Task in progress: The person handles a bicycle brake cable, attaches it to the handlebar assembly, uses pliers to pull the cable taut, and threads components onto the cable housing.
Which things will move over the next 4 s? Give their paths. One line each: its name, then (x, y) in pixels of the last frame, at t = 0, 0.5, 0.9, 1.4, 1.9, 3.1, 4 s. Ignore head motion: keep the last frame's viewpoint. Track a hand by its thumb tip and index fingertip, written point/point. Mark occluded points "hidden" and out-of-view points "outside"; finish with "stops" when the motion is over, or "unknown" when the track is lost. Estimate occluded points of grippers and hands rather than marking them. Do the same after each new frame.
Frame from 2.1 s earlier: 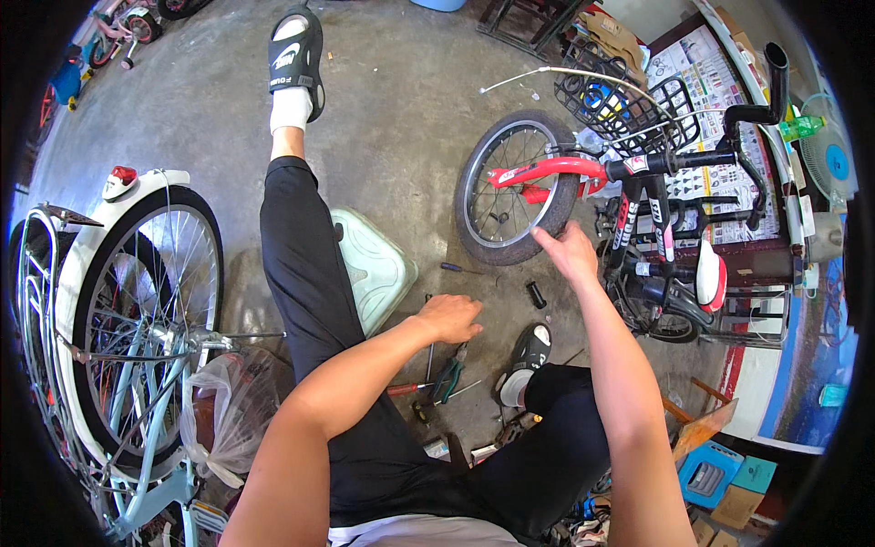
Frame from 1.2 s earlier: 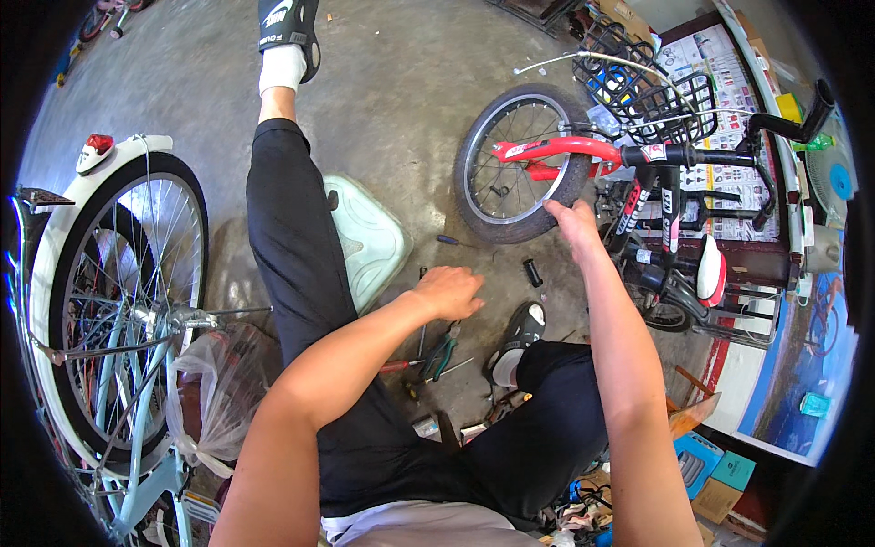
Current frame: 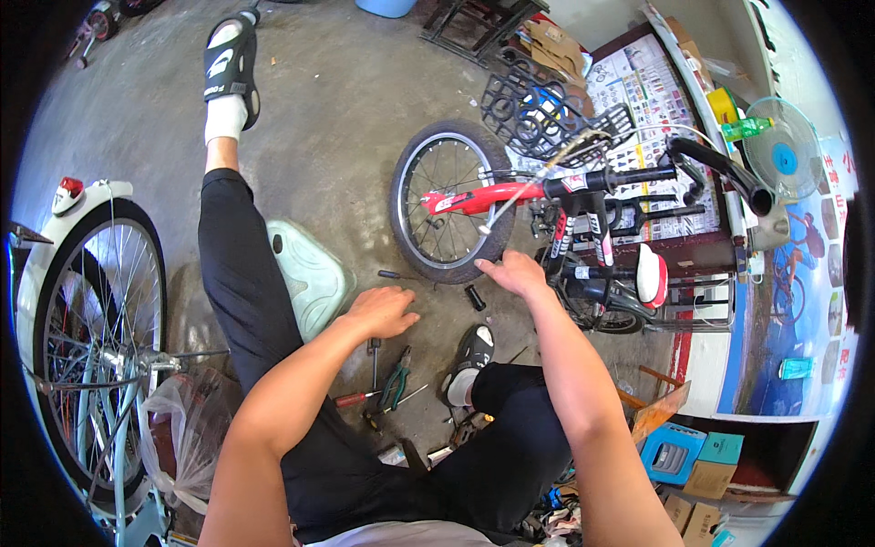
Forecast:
small dark metal wrench: hidden hidden hidden hidden hidden (361, 315) (595, 238)
left hand: (414, 318)/(409, 300) (403, 320)/(399, 302) (399, 326)/(393, 309) (384, 317)/(383, 304) (367, 384)/(361, 376) (369, 338)/(361, 338) (502, 188)/(494, 156)
right hand: (478, 261)/(503, 264) (546, 206)/(538, 212) (525, 182)/(517, 188) (539, 230)/(537, 220) (575, 333)/(577, 304) (551, 332)/(552, 302) (593, 250)/(569, 249)

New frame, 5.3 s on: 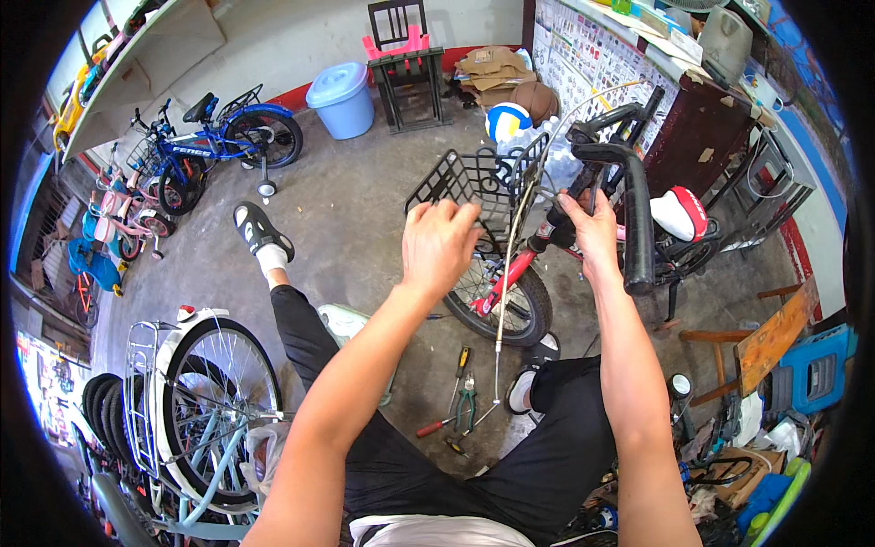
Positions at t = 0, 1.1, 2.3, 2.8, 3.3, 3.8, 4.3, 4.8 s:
red and black child's bicycle with basket: (567, 226) (547, 225) (543, 223) (538, 222) (541, 222) stops
small dark metal wrench: (593, 198) (567, 219) (517, 264) (523, 265) (529, 266) (521, 269) (512, 271) (504, 273)
left hand: (477, 237)/(476, 211) (500, 271)/(476, 274) (498, 268)/(478, 236) (495, 269)/(473, 236) (496, 269)/(476, 236) (503, 269)/(490, 252) (497, 269)/(478, 237) (497, 268)/(483, 237)
right hand: (562, 196)/(567, 189) (562, 227)/(551, 222) (513, 274)/(512, 273) (493, 281)/(514, 259) (512, 289)/(536, 264) (514, 271)/(510, 280) (498, 271)/(517, 266) (492, 288)/(524, 263)

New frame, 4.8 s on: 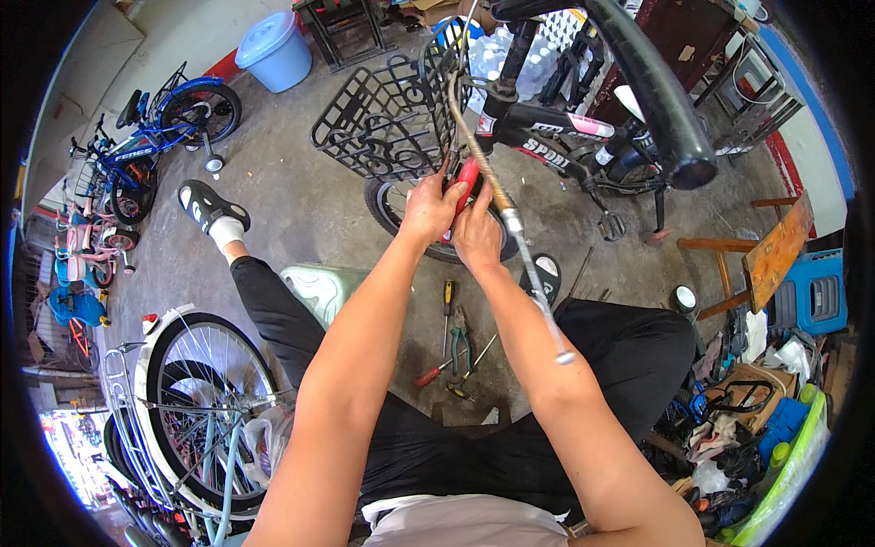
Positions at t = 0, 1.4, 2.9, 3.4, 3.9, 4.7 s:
small dark metal wrench: (474, 191) (498, 186) hidden hidden hidden (512, 185)
right hand: (463, 210)/(496, 176) (473, 218)/(507, 185) (466, 220)/(502, 182) (492, 205)/(498, 182) (483, 177)/(490, 183) (495, 220)/(521, 188)

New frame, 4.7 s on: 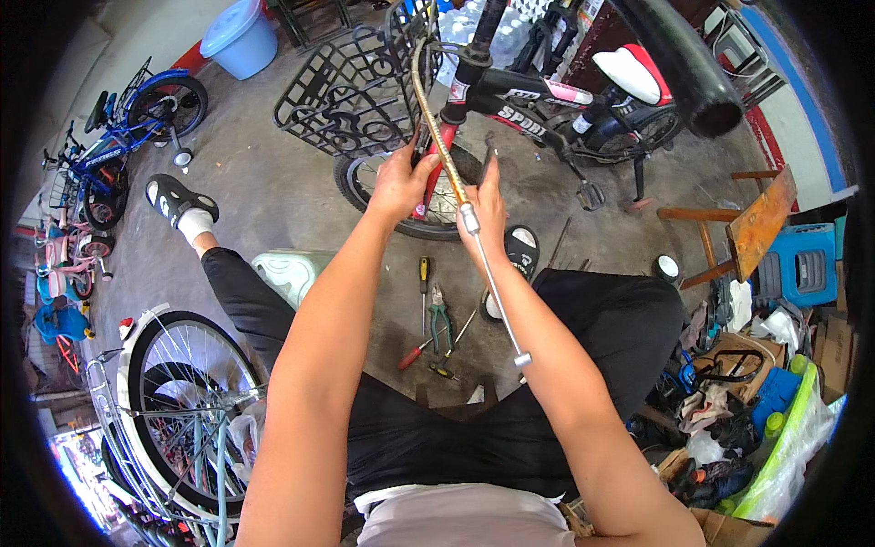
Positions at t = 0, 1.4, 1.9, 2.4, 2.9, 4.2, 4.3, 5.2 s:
red and black child's bicycle with basket: (485, 93) (503, 83) (499, 89) (503, 86) (500, 87) (501, 93) (499, 92) (490, 97)
small dark metal wrench: (488, 155) (471, 171) (476, 176) (474, 176) (470, 173) (461, 164) (463, 163) (485, 156)
left hand: (437, 158)/(411, 129) (409, 193)/(409, 184) (428, 169)/(429, 162) (418, 176)/(420, 176) (419, 156)/(428, 153) (418, 163)/(419, 161) stops
right hand: (471, 191)/(498, 158) (459, 199)/(485, 154) (465, 199)/(489, 152) (458, 199)/(487, 154) (457, 199)/(486, 159) (457, 180)/(458, 162) (456, 180)/(461, 159) (479, 188)/(491, 156)

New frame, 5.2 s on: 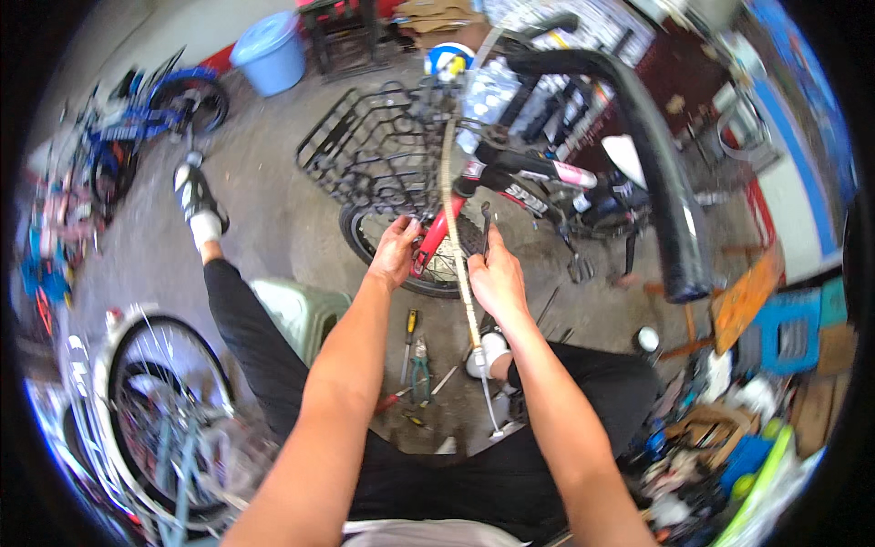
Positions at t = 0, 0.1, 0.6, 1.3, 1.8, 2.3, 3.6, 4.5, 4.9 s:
red and black child's bicycle with basket: (499, 167) (508, 168) (511, 159) (518, 157) (517, 158) (514, 155) (500, 159) (493, 173) (493, 173)
small dark metal wrench: (487, 226) (485, 224) (478, 214) (488, 225) (502, 210) (476, 214) (512, 258) (440, 285) (395, 363)
left hand: (418, 220)/(421, 219) (423, 221)/(426, 219) (427, 216)/(432, 213) (430, 215)/(436, 207) (429, 216)/(435, 212) (427, 216)/(434, 211) (402, 243)/(395, 235) (400, 350)/(408, 353) (399, 370)/(402, 371)
right hand: (477, 257)/(492, 226) (476, 258)/(487, 224) (473, 234)/(473, 223) (481, 257)/(487, 222) (507, 233)/(497, 222) (479, 229)/(484, 226) (530, 279)/(521, 265) (445, 321)/(445, 304) (482, 159)/(481, 158)

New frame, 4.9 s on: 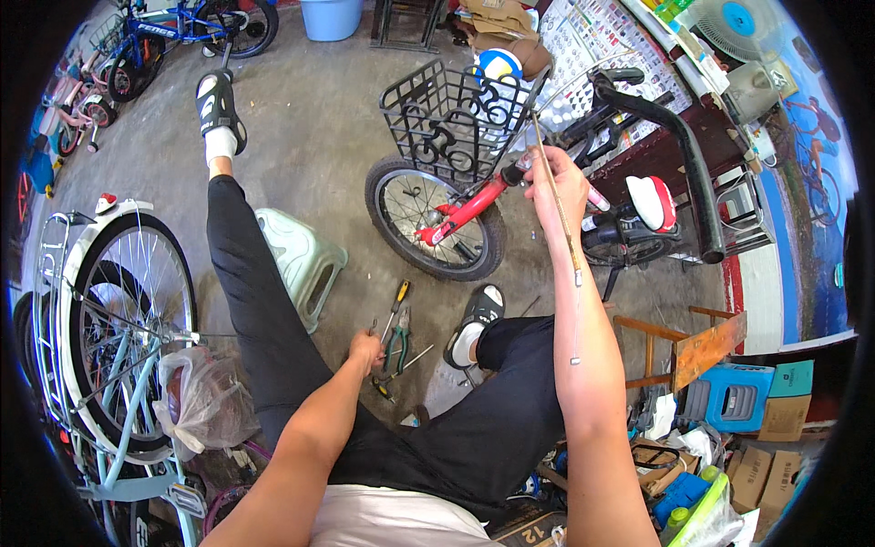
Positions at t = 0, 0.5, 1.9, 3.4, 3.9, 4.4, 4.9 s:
red and black child's bicycle with basket: (541, 170) (548, 163) (543, 168) (535, 163) (548, 174) (538, 173) (478, 134)
small dark metal wrench: (372, 330) (365, 334) (351, 336) stops
left hand: (375, 337)/(376, 340) (362, 346)/(364, 340) (355, 351)/(355, 354) (395, 373)/(393, 365) (412, 280)/(403, 268) (439, 220)/(421, 210) (410, 194)/(397, 183)
right hand: (530, 155)/(527, 155) (523, 121)/(532, 111) (579, 138)/(573, 128) (552, 173)/(568, 159) (542, 155)/(558, 145) (528, 142)/(549, 137) (447, 305)/(450, 283)

